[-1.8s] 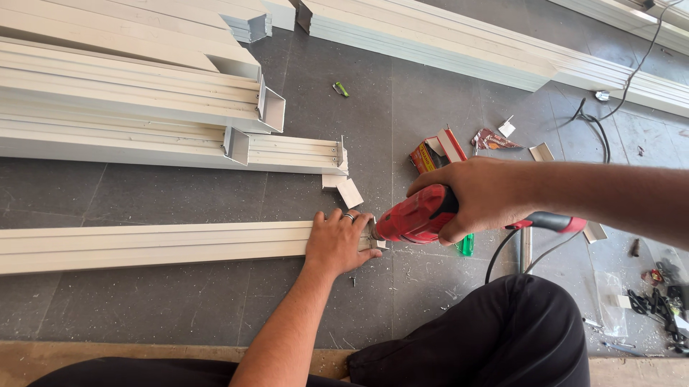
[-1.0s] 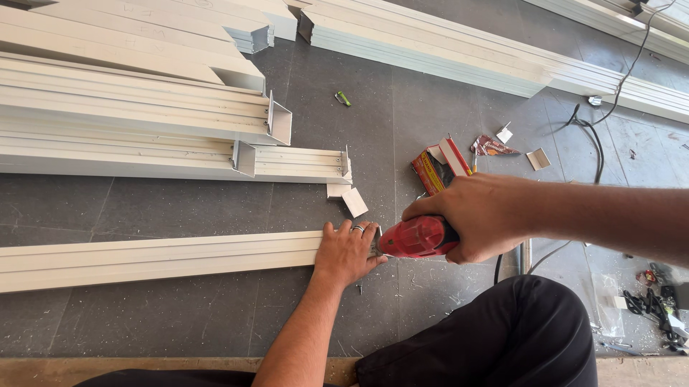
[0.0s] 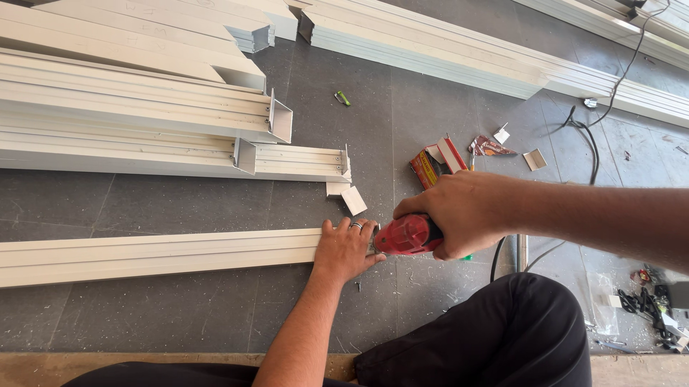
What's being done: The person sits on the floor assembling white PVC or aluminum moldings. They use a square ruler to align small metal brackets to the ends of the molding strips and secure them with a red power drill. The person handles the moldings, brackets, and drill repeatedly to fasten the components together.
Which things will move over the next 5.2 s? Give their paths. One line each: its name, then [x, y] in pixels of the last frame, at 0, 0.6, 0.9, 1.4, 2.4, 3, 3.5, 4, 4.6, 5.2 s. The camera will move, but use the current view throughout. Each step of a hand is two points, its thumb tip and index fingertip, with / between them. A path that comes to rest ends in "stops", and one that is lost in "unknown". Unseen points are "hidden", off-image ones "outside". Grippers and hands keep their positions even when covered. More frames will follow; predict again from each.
red power drill: [413, 234] [413, 233] [413, 234] [417, 236] [481, 231] [468, 277] [459, 281] [447, 284] [468, 286] [516, 284]
long white molding strip: [188, 253] [189, 253] [188, 255] [190, 254] [195, 256] [199, 254] [197, 256] [198, 256] [192, 259] [145, 257]
small screw: [360, 286] [360, 286] [360, 286] [360, 286] [360, 286] [360, 286] [360, 286] [360, 286] [360, 286] [356, 267]
left hand: [385, 263]/[370, 224] [386, 262]/[371, 224] [386, 262]/[371, 222] [387, 263]/[372, 219] [366, 267]/[369, 222] [367, 267]/[365, 216] [366, 267]/[365, 213] [367, 265]/[367, 211] [366, 266]/[366, 211] [349, 291]/[353, 286]
right hand: [445, 254]/[397, 220] [442, 252]/[401, 220] [445, 252]/[402, 222] [461, 251]/[409, 224] [476, 258]/[470, 216] [459, 299]/[470, 263] [448, 295]/[454, 273] [443, 295]/[447, 278] [473, 298]/[469, 281] [531, 305]/[506, 281]

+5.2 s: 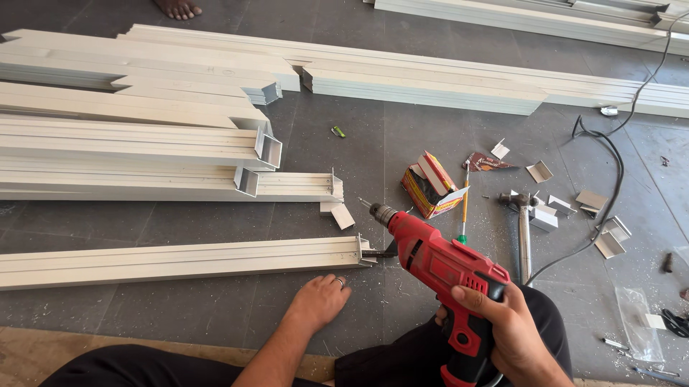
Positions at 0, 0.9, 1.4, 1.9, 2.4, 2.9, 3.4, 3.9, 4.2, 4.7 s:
red power drill: [452, 273] [420, 283] [403, 229] [373, 208] [372, 205] [371, 205] [364, 206] [353, 209] stops
long white molding strip: [183, 261] [183, 261] [181, 261] [189, 263] [189, 263] [191, 262] [210, 269] stops
small screw: [337, 272] [323, 238] hidden hidden hidden hidden hidden hidden hidden hidden
left hand: [338, 297]/[342, 294] [317, 236]/[325, 237] [345, 259]/[350, 238] [348, 264]/[350, 240] [346, 262]/[349, 241] [350, 261]/[346, 239] [345, 279]/[354, 232] [344, 275]/[355, 230] stops
right hand: [458, 289]/[449, 273] [425, 317]/[417, 256] [397, 252]/[399, 206] [362, 221]/[365, 195] [373, 221]/[371, 192] [376, 223]/[369, 190] [376, 225]/[361, 191] [371, 226]/[348, 200] [376, 221]/[347, 203] [374, 220]/[344, 205]

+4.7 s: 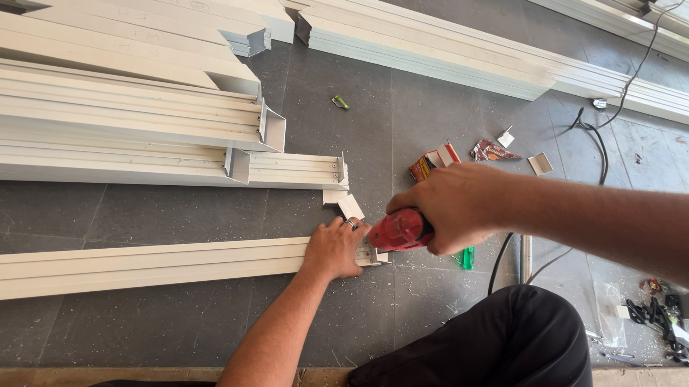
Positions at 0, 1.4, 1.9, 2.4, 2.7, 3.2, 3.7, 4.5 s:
red power drill: [404, 229] [399, 228] [398, 231] [400, 226] [401, 229] [426, 233] [524, 239] [485, 235]
long white molding strip: [187, 264] [184, 265] [184, 264] [190, 264] [184, 265] [176, 263] [182, 266] [40, 280]
left hand: [354, 274]/[366, 225] [355, 274]/[366, 227] [354, 273]/[364, 226] [356, 272]/[362, 228] [354, 271]/[359, 226] [359, 270]/[352, 223] [354, 276]/[349, 227] [273, 278]/[263, 235]
right hand: [443, 245]/[393, 217] [435, 245]/[394, 217] [437, 248]/[396, 219] [426, 254]/[401, 221] [422, 257]/[407, 220] [444, 261]/[416, 215] [530, 236]/[516, 233] [391, 274]/[392, 225]

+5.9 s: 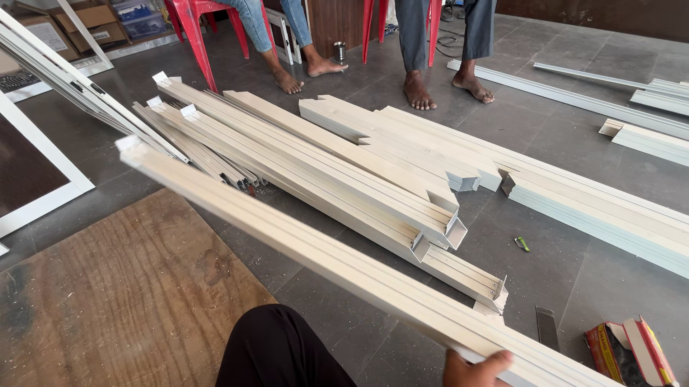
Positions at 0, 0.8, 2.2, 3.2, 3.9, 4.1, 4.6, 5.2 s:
long white molding strip: [318, 256] [319, 177] [369, 173] stops
short white molding strip: [603, 224] [603, 224] [603, 224] [661, 231] [652, 254] [674, 244] outside [377, 300]
left hand: [457, 324]/[431, 315] [339, 186]/[327, 189] [454, 290]/[447, 292] [609, 244]/[613, 209] [615, 254]/[612, 234] [647, 251]/[646, 225] [654, 340]/[627, 304] [442, 365]/[448, 311]
right hand: [495, 338]/[496, 329] [480, 280]/[510, 265] [631, 335]/[638, 332] outside outside outside outside [560, 385]/[540, 374]

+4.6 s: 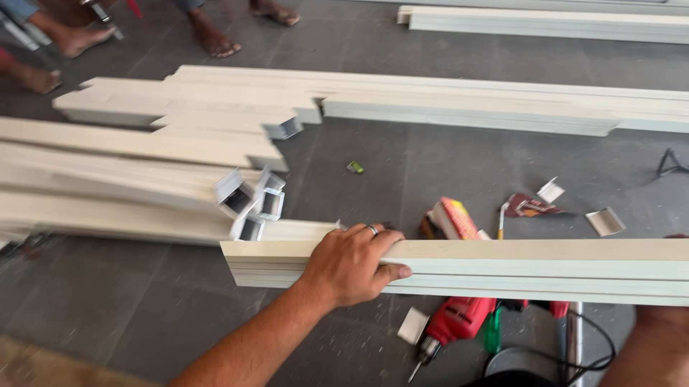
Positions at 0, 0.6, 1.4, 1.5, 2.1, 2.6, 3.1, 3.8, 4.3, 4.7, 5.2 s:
short white molding strip: [463, 269] [171, 351] [139, 358] [142, 358] [148, 359] [144, 359] [145, 356] [158, 354] [171, 352] stops
small metal angle bracket: [412, 326] [412, 326] [412, 326] [412, 326] [412, 326] [376, 336] [358, 351] stops
left hand: [407, 274]/[392, 240] [265, 380]/[259, 317] outside/[260, 330] outside/[258, 332] [256, 385]/[253, 332] [254, 386]/[252, 333] [267, 383]/[263, 331] [286, 384]/[282, 327] [353, 380]/[344, 327] stops
right hand: outside [370, 340]/[360, 332] [393, 337]/[399, 316] [383, 353]/[387, 328] [406, 338]/[409, 318] [379, 336]/[382, 336] [357, 362]/[366, 362] [340, 363]/[353, 347] [355, 352]/[350, 344] [359, 341]/[363, 332] [392, 318]/[411, 309]

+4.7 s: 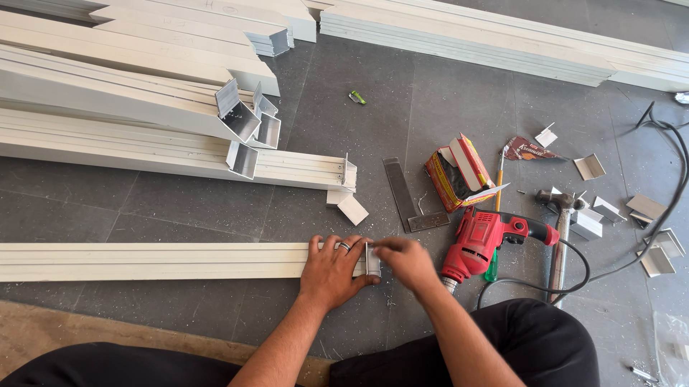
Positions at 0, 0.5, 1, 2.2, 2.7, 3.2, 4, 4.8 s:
short white molding strip: [185, 261] [188, 260] [191, 263] [196, 252] [173, 256] [180, 253] [187, 251] [190, 250]
dark metal square ruler: [404, 202] [409, 201] [406, 240] [408, 253] [399, 257] [400, 255] stops
small metal angle bracket: [371, 259] [370, 260] [370, 260] [363, 244] [356, 249] [353, 245] [354, 241] [353, 239]
left hand: [379, 282]/[364, 238] [379, 282]/[364, 238] [379, 282]/[363, 237] [370, 272]/[357, 230] [362, 273]/[354, 233] [361, 269]/[351, 230] stops
right hand: [380, 250]/[380, 243] [410, 231]/[427, 222] [399, 258]/[409, 249] [386, 259]/[386, 248] stops

